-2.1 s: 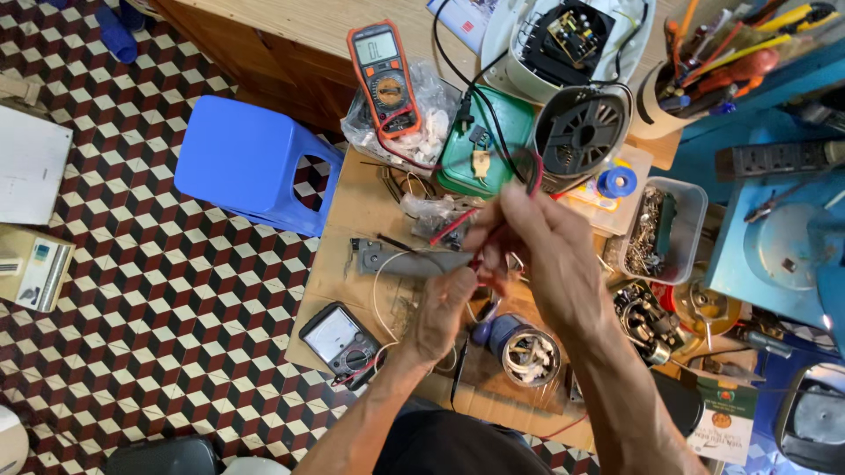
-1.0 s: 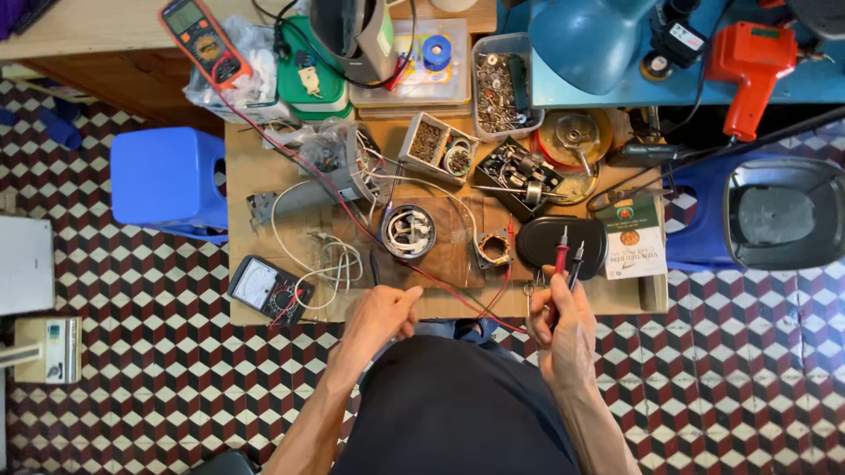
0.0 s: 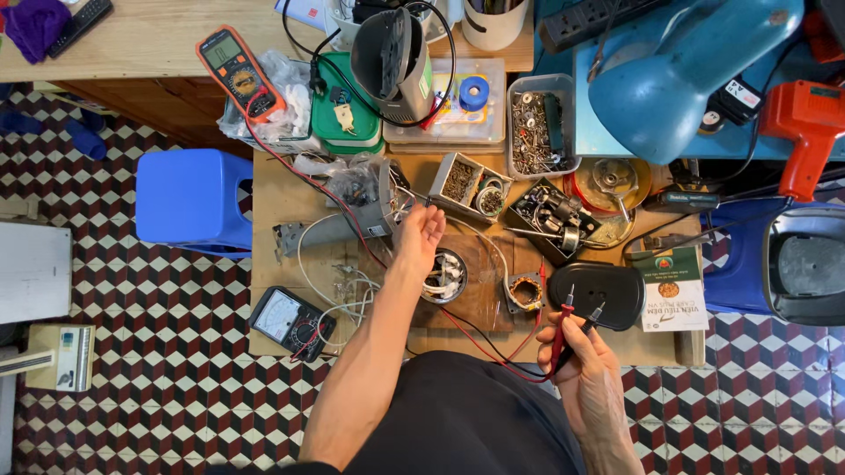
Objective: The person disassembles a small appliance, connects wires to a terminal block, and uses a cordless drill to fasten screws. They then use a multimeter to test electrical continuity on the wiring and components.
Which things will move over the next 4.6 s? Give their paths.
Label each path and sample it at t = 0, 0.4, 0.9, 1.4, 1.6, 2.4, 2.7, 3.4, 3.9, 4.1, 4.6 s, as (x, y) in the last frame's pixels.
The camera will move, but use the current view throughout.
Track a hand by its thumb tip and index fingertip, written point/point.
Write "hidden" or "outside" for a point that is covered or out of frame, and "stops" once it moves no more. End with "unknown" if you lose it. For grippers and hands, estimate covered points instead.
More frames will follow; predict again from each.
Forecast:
red multimeter test probe with lead: (561, 331) (553, 300) (577, 262) (610, 265) (621, 267) (556, 269) (536, 268) (554, 270) (574, 260) (583, 252) (583, 282)
black multimeter test probe with lead: (585, 327) (573, 296) (594, 272) (619, 273) (629, 275) (566, 273) (548, 262) (567, 264) (592, 254) (601, 252) (600, 282)
white sleeved motor wire bundle: (477, 234) (488, 216) (534, 221) (585, 227) (548, 195) (543, 225) (506, 181) (507, 188) (519, 206) (547, 242) (524, 252)
left hand: (425, 206)/(423, 202) (382, 197)/(417, 200) (495, 235)/(503, 238) (584, 259)/(579, 244) (558, 232)/(550, 220) (438, 194)/(440, 198) (443, 239)/(436, 239) (506, 113)/(490, 84) (516, 154)/(515, 152) (528, 215)/(529, 218) (561, 270)/(552, 268)
right hand: (574, 323)/(557, 318) (563, 288)/(547, 286) (574, 263)/(565, 269) (597, 264)/(587, 268) (604, 267)/(597, 270) (547, 269)/(537, 276) (532, 257)/(523, 264) (557, 257)/(537, 266) (577, 245)/(562, 249) (580, 241)/(572, 242) (579, 268)/(575, 271)

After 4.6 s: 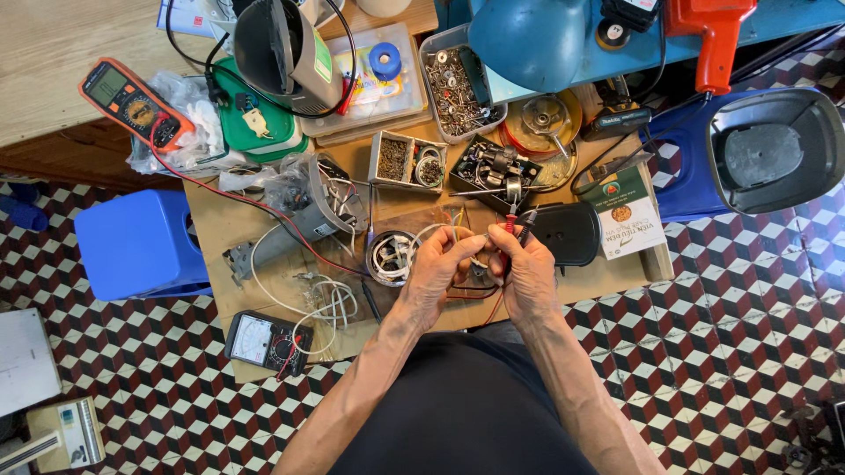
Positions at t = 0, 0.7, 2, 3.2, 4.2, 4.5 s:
red multimeter test probe with lead: (507, 241) (493, 239) (481, 251) (453, 256) (446, 259) (436, 257)
black multimeter test probe with lead: (523, 237) (509, 241) (501, 267) (489, 286) (478, 271) (468, 268)
white sleeved motor wire bundle: (436, 228) (432, 229) (434, 229) (429, 221) (420, 230) (411, 233)
left hand: (480, 236)/(476, 236) (484, 252)/(481, 256) (456, 239)/(466, 243) (470, 247)/(466, 246) (460, 251)/(455, 245) (452, 248)/(448, 246)
right hand: (499, 229)/(498, 233) (477, 243)/(475, 244) (481, 264)/(470, 271) (489, 257)/(475, 239) (474, 248)/(461, 238) (463, 244)/(451, 235)

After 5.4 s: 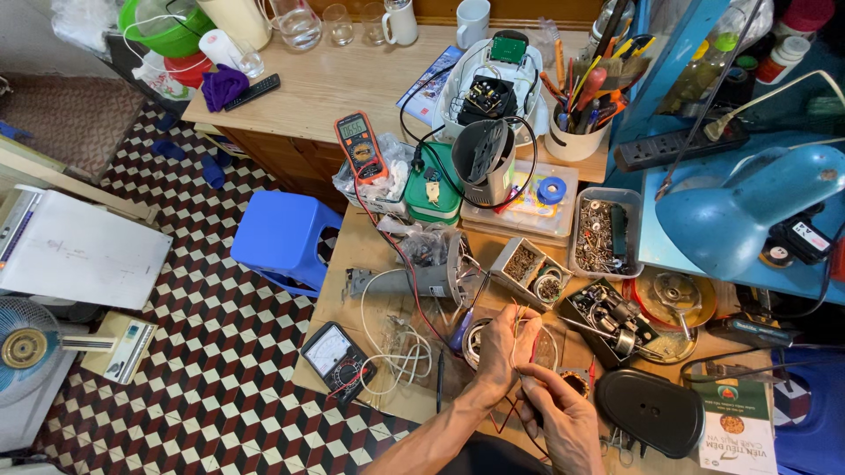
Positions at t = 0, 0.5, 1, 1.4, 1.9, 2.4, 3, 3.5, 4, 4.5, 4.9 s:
red multimeter test probe with lead: (532, 351) (524, 347) (523, 379) (533, 356) (533, 357) (536, 352) (534, 351) (532, 348) (531, 348) (537, 350) (539, 354)
black multimeter test probe with lead: (531, 400) (536, 412) (563, 424) (570, 393) (572, 397) (571, 384) (568, 384) (569, 383) (572, 392) stops
white sleeved motor wire bundle: (541, 329) (542, 332) (532, 335) (526, 324) (524, 325) (521, 324) (518, 324) (516, 323) (524, 326) stops
left hand: (538, 318)/(531, 317) (544, 329)/(540, 328) (547, 341)/(542, 336) (550, 360)/(548, 351) (550, 360)/(548, 357) (553, 359)/(548, 351) (549, 355)/(547, 350) (550, 351)/(546, 348) (553, 353)/(549, 347) stops
right hand: (533, 383)/(523, 370) (535, 391)/(524, 377) (566, 390)/(557, 368) (568, 358)/(556, 339) (571, 358)/(559, 346) (570, 357)/(560, 341) (566, 354)/(556, 341) (569, 354)/(560, 340) (572, 361)/(563, 346) stops

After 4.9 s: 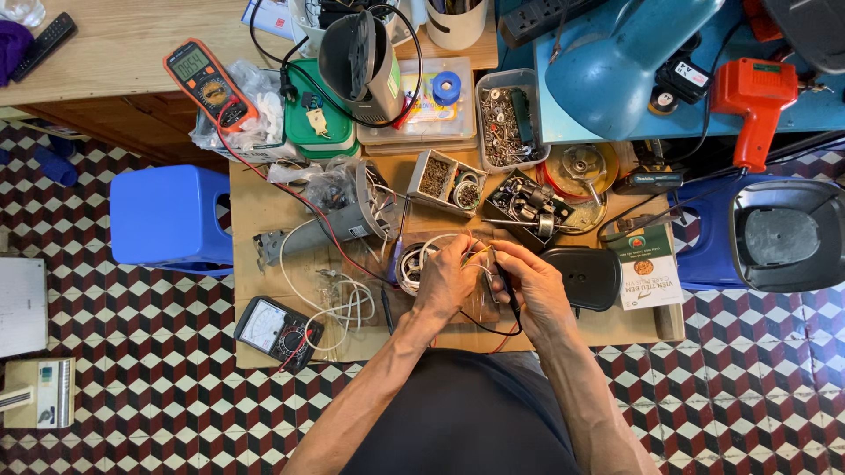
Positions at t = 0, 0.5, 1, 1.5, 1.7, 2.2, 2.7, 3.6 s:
red multimeter test probe with lead: (469, 259) (471, 260) (473, 264) (467, 284) (464, 277) (470, 271) (467, 268) (473, 263)
left hand: (485, 255)/(477, 251) (486, 258)/(479, 251) (489, 266)/(480, 258) (476, 293)/(483, 277) (476, 281)/(470, 271) (480, 272)/(473, 269) (478, 272)/(474, 263) (483, 265)/(478, 259)
right hand: (504, 255)/(495, 243) (506, 258)/(497, 247) (511, 258)/(499, 248) (499, 260)/(480, 257) (505, 265)/(490, 255) (498, 267)/(484, 259) (498, 264)/(486, 253) (502, 257)/(490, 245)

